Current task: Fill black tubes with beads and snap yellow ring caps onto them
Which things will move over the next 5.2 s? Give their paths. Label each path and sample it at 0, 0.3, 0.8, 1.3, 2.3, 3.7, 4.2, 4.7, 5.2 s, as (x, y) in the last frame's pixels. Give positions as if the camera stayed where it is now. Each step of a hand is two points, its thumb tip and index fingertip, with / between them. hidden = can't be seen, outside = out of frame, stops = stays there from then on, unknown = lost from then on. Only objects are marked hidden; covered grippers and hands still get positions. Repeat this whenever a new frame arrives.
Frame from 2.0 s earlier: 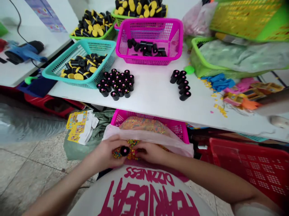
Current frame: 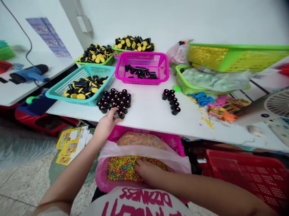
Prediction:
black tube with pink center: (116, 113) (123, 114) stops
black tube with pink center: (165, 96) (165, 96) (165, 96) (128, 170) (115, 147) hidden hidden hidden hidden
black tube with pink center: (166, 92) (166, 92) (166, 92) (166, 92) (166, 92) (166, 98) (126, 175) (125, 175) (118, 123)
left hand: (120, 119)/(118, 111) (144, 117)/(147, 114) (167, 100)/(166, 96) (126, 174)/(132, 168) (118, 152)/(117, 145) (166, 103)/(167, 95) (129, 182)/(133, 173) (131, 183)/(135, 173) (120, 128)/(117, 118)
right hand: (141, 174)/(136, 171) (142, 172)/(135, 171) (143, 171)/(134, 169) (141, 175)/(133, 173) (156, 172)/(150, 175) (141, 171)/(134, 169) (137, 171)/(127, 170) (134, 179)/(124, 176) (159, 167)/(151, 167)

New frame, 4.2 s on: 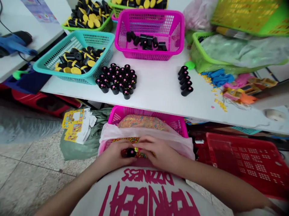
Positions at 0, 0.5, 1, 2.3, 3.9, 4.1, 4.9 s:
black tube with pink center: (130, 152) (129, 153) (120, 103) (142, 78) stops
black tube with pink center: (187, 91) (187, 91) (187, 91) (173, 115) (124, 97) (130, 92) (132, 93)
black tube with pink center: (186, 85) (186, 85) (186, 85) (186, 85) (186, 85) (186, 85) (188, 94)
left hand: (134, 158)/(137, 151) (136, 159)/(139, 151) (124, 108)/(119, 97) (177, 121)/(183, 112) (128, 100)/(124, 94) (132, 97)/(129, 86) (188, 99)/(193, 95)
right hand: (142, 150)/(132, 149) (139, 156)/(129, 153) (162, 146)/(154, 146) (144, 151)/(136, 148) (152, 144)/(145, 143) unknown

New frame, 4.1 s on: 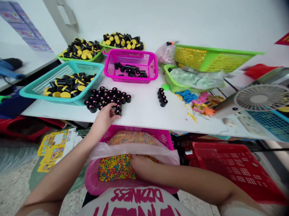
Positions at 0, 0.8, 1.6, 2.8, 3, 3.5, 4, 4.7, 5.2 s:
black tube with pink center: (164, 103) (166, 111) (118, 171) (126, 111) stops
black tube with pink center: (163, 99) (163, 99) (163, 99) (163, 99) (163, 99) (167, 104) (118, 173) (118, 172) (108, 122)
left hand: (119, 115)/(116, 106) (166, 115)/(169, 111) (122, 177)/(125, 168) (123, 111)/(124, 101) (151, 105)/(155, 98) (167, 108)/(168, 105) (122, 174)/(123, 169) (123, 177)/(124, 168) (113, 126)/(110, 119)

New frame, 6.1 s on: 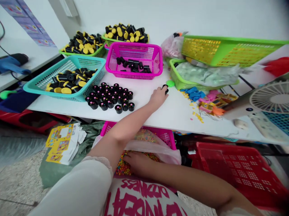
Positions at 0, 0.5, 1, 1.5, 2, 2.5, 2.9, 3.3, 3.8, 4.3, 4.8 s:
black tube with pink center: (166, 91) (137, 141) (114, 168) (115, 167) (117, 111) (119, 109) stops
black tube with pink center: (165, 87) (165, 87) (165, 87) (165, 87) (165, 87) (165, 87) (165, 88) (125, 156) (120, 169) stops
left hand: (167, 94)/(168, 87) (139, 145)/(144, 138) (116, 174)/(118, 166) (117, 174)/(121, 164) (119, 115)/(116, 102) (156, 94)/(158, 86) (172, 91)/(169, 87) (126, 160)/(132, 151) (123, 174)/(126, 165) (120, 175)/(124, 165) (120, 174)/(122, 161)
right hand: (130, 164)/(125, 163) (129, 165)/(124, 161) (119, 170)/(111, 167) (133, 170)/(125, 168) (137, 159)/(132, 158) (128, 171)/(126, 167) (129, 167)/(124, 164) (132, 170)/(124, 167) (127, 174)/(120, 166) (124, 180)/(118, 177) (142, 175)/(134, 168)

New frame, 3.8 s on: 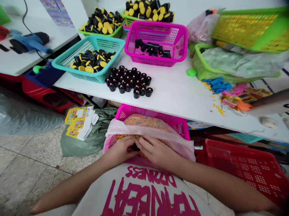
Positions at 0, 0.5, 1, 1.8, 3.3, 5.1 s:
black tube with pink center: (135, 147) (134, 147) (134, 145) (134, 94) hidden (132, 93)
green basket of yellow ring caps: (251, 30) (251, 30) (251, 30) (251, 30) (260, 7) (200, 100)
left hand: (137, 151)/(140, 144) (136, 152)/(140, 143) (137, 149)/(139, 139) (135, 100)/(131, 91) unknown
right hand: (143, 151)/(136, 143) (141, 155)/(135, 152) (155, 155)/(148, 148) (197, 126)/(194, 120) (252, 38)/(243, 41) (186, 126)/(191, 97)

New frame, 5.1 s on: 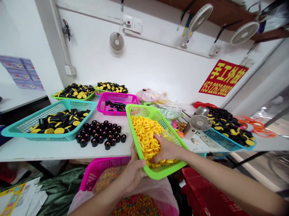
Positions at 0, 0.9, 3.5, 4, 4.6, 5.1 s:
green basket of yellow ring caps: (154, 139) (151, 136) hidden (133, 120) (149, 127) (146, 125)
handful of yellow ring caps: (156, 150) (150, 145) (163, 129) hidden hidden hidden
right hand: (154, 162)/(150, 137) (149, 155)/(142, 138) (159, 129)/(160, 121) (159, 114)/(154, 110) (145, 154)/(144, 127) (140, 152)/(136, 132)

